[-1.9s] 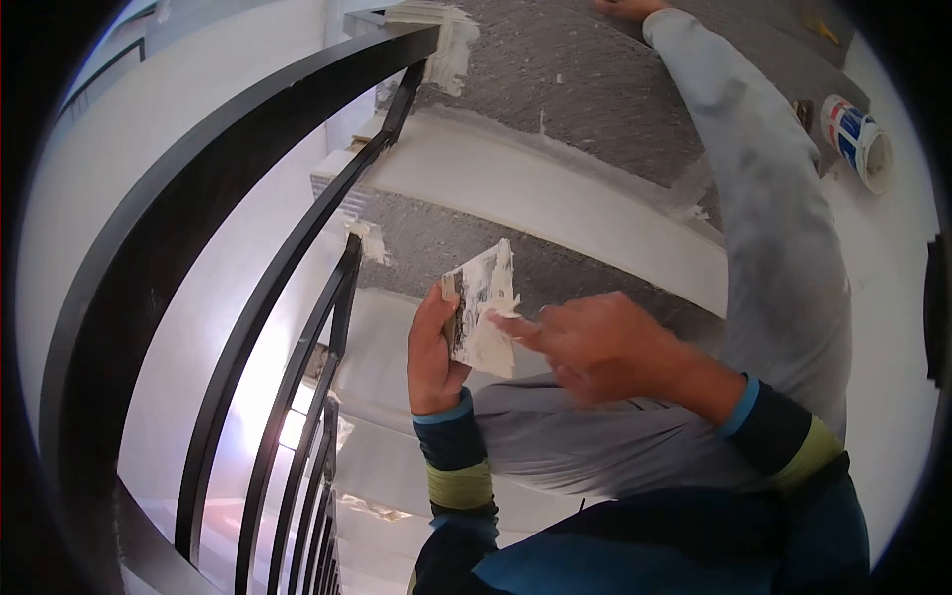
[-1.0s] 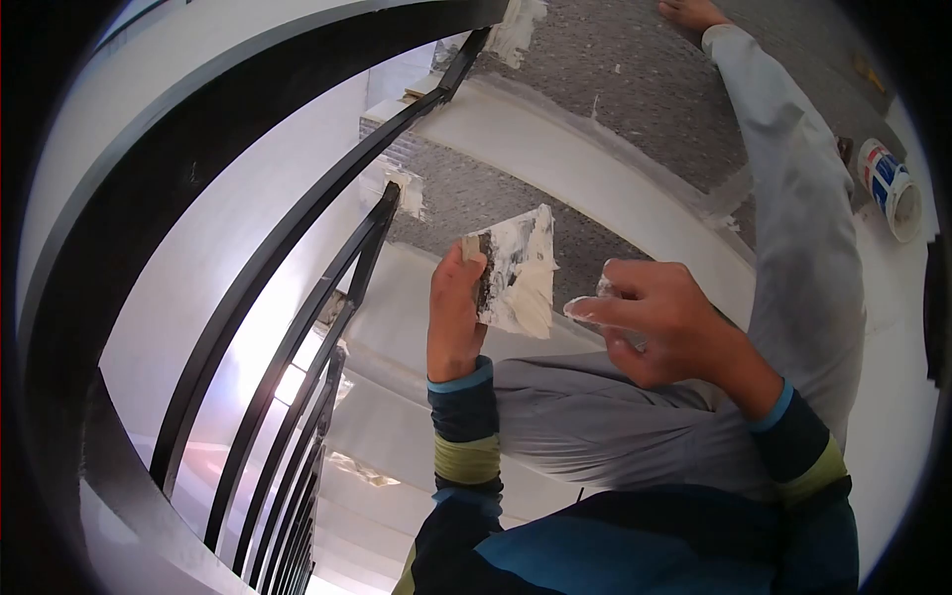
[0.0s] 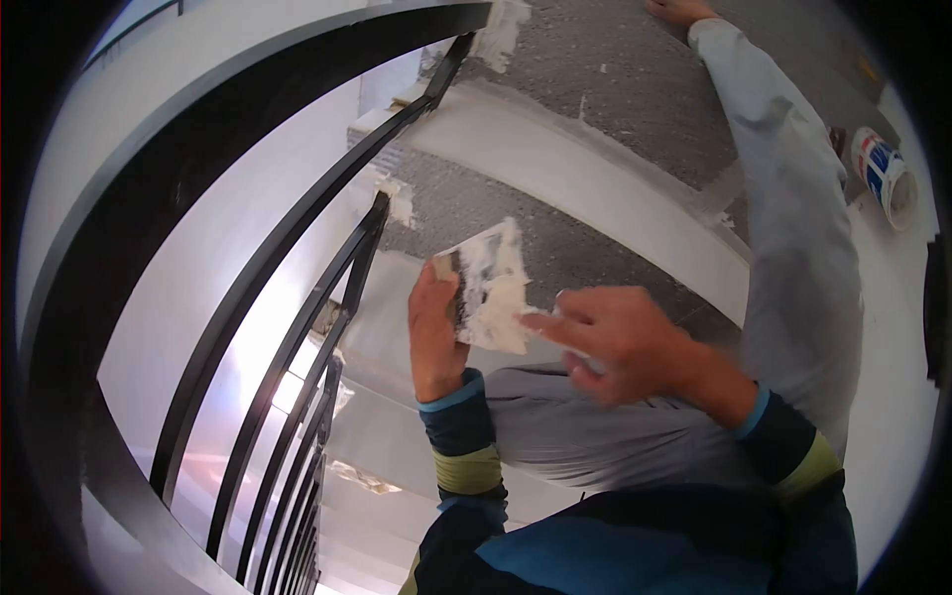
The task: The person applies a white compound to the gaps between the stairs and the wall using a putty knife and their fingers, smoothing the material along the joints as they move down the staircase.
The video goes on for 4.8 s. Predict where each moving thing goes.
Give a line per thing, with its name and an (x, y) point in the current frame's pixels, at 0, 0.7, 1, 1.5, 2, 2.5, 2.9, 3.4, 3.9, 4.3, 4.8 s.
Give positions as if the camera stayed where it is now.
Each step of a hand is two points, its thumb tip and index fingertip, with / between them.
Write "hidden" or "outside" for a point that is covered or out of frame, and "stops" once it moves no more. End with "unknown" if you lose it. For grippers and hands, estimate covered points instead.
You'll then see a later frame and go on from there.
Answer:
wide putty knife with white compound: (488, 286) (424, 287) (424, 275) (429, 263) (428, 261) (430, 269) (430, 270) (430, 273) (430, 279) stops
small narrow putty knife: (588, 360) (562, 274) (574, 269) (569, 258) (577, 254) (581, 270) (564, 260) (548, 258) (558, 258) (518, 243) (532, 248)
left hand: (447, 271)/(459, 245) (392, 273)/(404, 265) (393, 263)/(405, 252) (399, 249)/(416, 241) (401, 246)/(414, 231) (401, 250)/(409, 230) (404, 251)/(409, 231) (398, 254)/(412, 239) (395, 260)/(407, 244) stops
right hand: (575, 355)/(525, 309) (567, 275)/(592, 214) (563, 274)/(598, 219) (560, 260)/(592, 215) (564, 260)/(598, 204) (569, 275)/(611, 227) (554, 264)/(584, 210) (541, 262)/(569, 203) (546, 258)/(588, 209) (509, 250)/(537, 190) (527, 258)/(557, 197)

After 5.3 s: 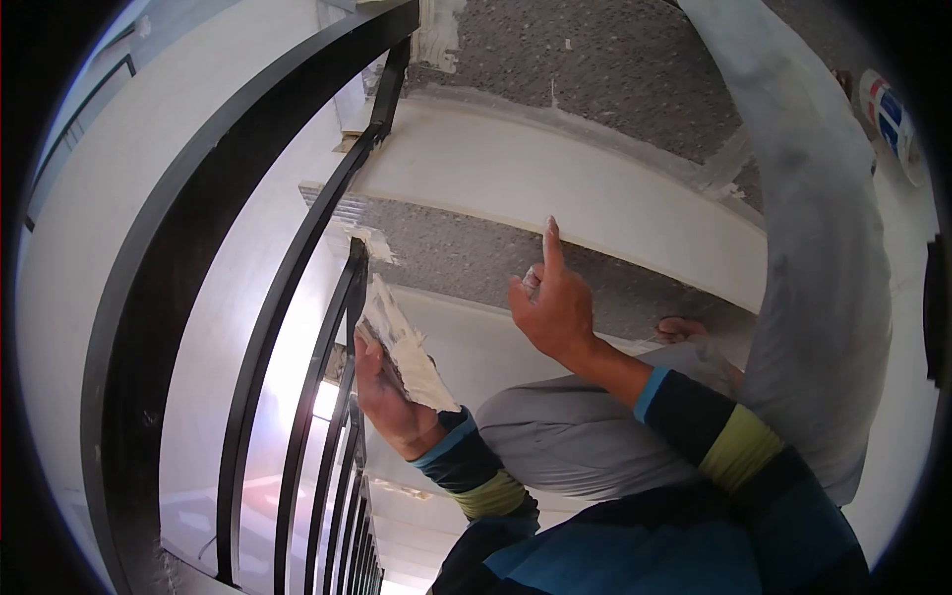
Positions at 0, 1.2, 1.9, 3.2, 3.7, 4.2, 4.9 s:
wide putty knife with white compound: (403, 347) (402, 356) (401, 357) (402, 360) (403, 371) (405, 370) (455, 312)
small narrow putty knife: (531, 281) (536, 274) (512, 278) (481, 291) (512, 291) (542, 290) (531, 345)
left hand: (358, 337)/(369, 313) (367, 349)/(368, 305) (364, 348)/(366, 309) (363, 354)/(367, 310) (359, 351)/(365, 324) (365, 354)/(364, 324) (416, 304)/(422, 281)
right hand: (518, 283)/(555, 219) (525, 280)/(561, 218) (500, 287)/(524, 215) (475, 299)/(477, 220) (518, 317)/(545, 245) (531, 292)/(560, 224) (535, 350)/(478, 306)

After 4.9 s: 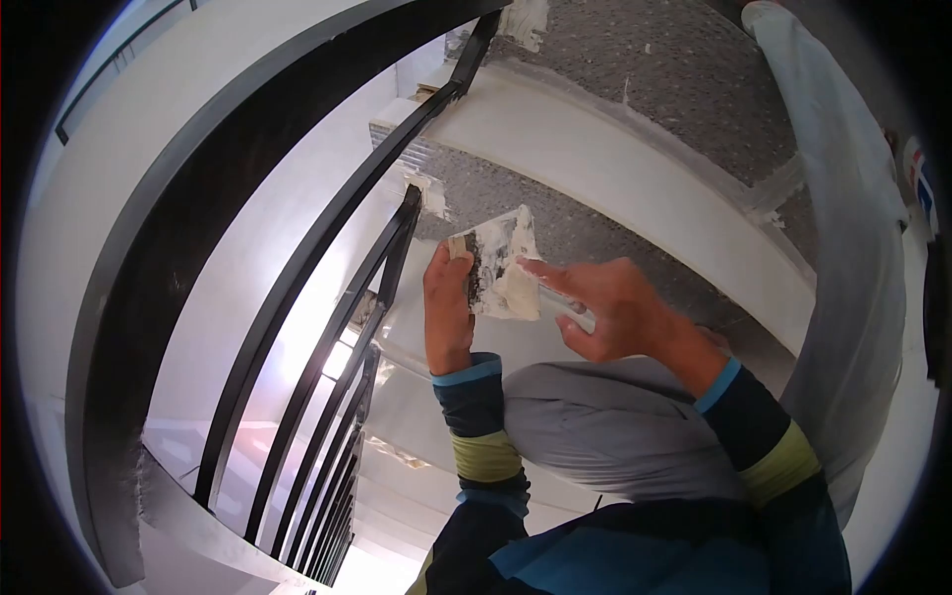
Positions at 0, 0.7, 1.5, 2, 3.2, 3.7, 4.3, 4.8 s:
wide putty knife with white compound: (500, 266) (486, 273) (464, 260) (464, 258) (464, 268) stops
small narrow putty knife: (570, 306) (560, 318) (624, 286) (627, 294) (604, 261) (609, 273) (569, 268) (573, 272)
left hand: (464, 249)/(473, 231) (448, 263)/(459, 241) (436, 259)/(441, 229) (432, 254)/(439, 226) (431, 264)/(437, 233) (429, 261)/(436, 232) (432, 266)/(436, 233) (425, 268)/(430, 235)
right hand: (571, 315)/(527, 256) (559, 324)/(516, 278) (613, 285)/(637, 223) (618, 289)/(651, 234) (591, 262)/(630, 201) (598, 272)/(642, 219) (561, 277)/(580, 202) (566, 273)/(597, 208)

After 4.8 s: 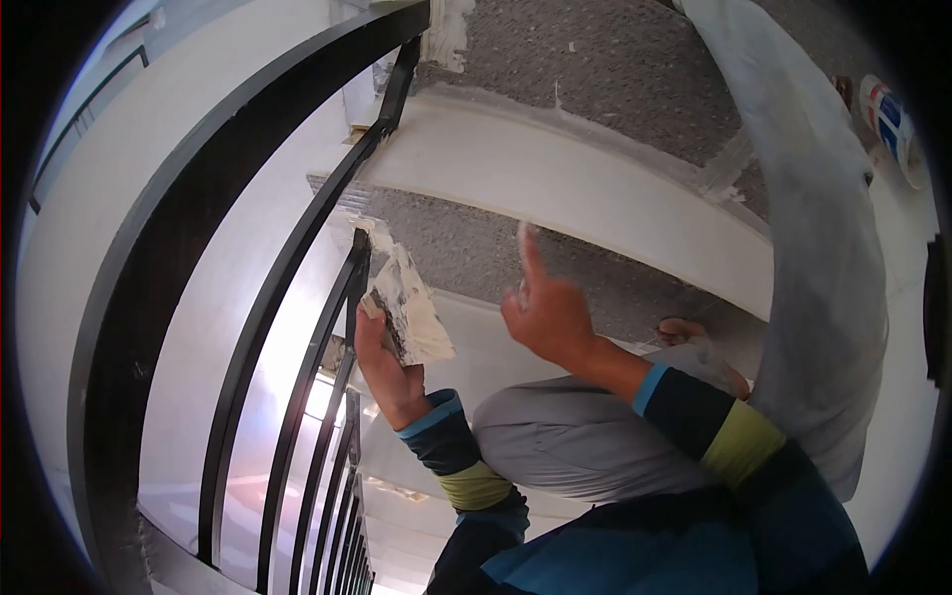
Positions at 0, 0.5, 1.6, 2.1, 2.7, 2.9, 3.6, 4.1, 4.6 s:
wide putty knife with white compound: (409, 309) (408, 312) (399, 317) (396, 323) (385, 334) (384, 338) (378, 340) (373, 348) (371, 346)
small narrow putty knife: (522, 290) (515, 267) (488, 265) (438, 259) hidden hidden hidden hidden hidden
left hand: (373, 310)/(376, 277) (373, 312)/(378, 280) (363, 320)/(366, 287) (361, 325)/(365, 295) (347, 335)/(353, 309) (343, 336)/(351, 317) stops
right hand: (515, 292)/(536, 221) (503, 270)/(534, 207) (473, 267)/(509, 199) (430, 267)/(440, 200) (420, 262)/(456, 192) (420, 248)/(458, 185) (385, 251)/(402, 179) (378, 240)/(412, 176) (380, 236)/(401, 167)

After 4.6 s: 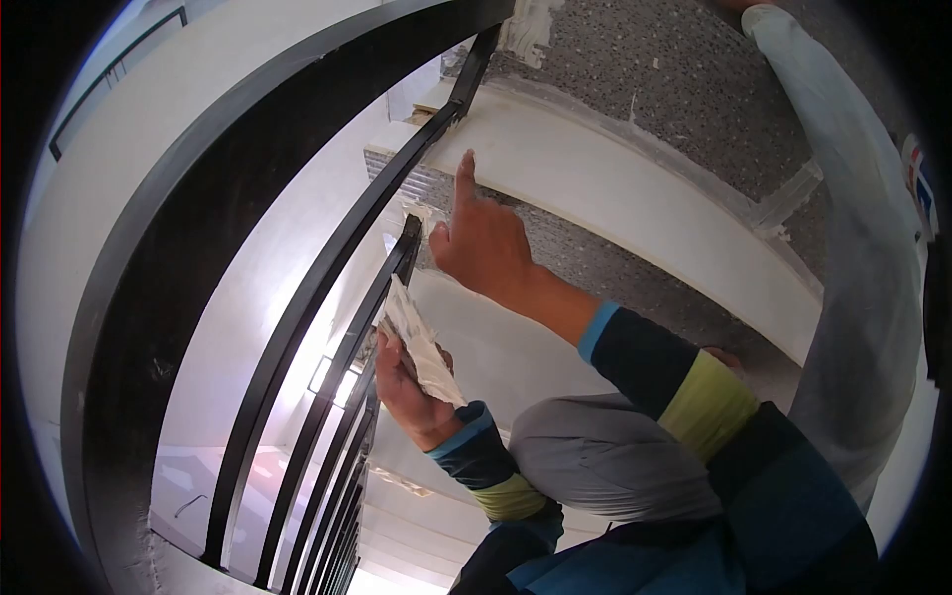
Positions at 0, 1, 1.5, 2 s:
wide putty knife with white compound: (419, 344) (426, 327) (431, 355) (520, 296)
left hand: (386, 334)/(395, 314) (404, 314)/(422, 291) (400, 346)/(416, 307) (489, 316)/(457, 271)
right hand: (443, 228)/(474, 158) (478, 326)/(357, 280) (397, 347)/(111, 105) unknown

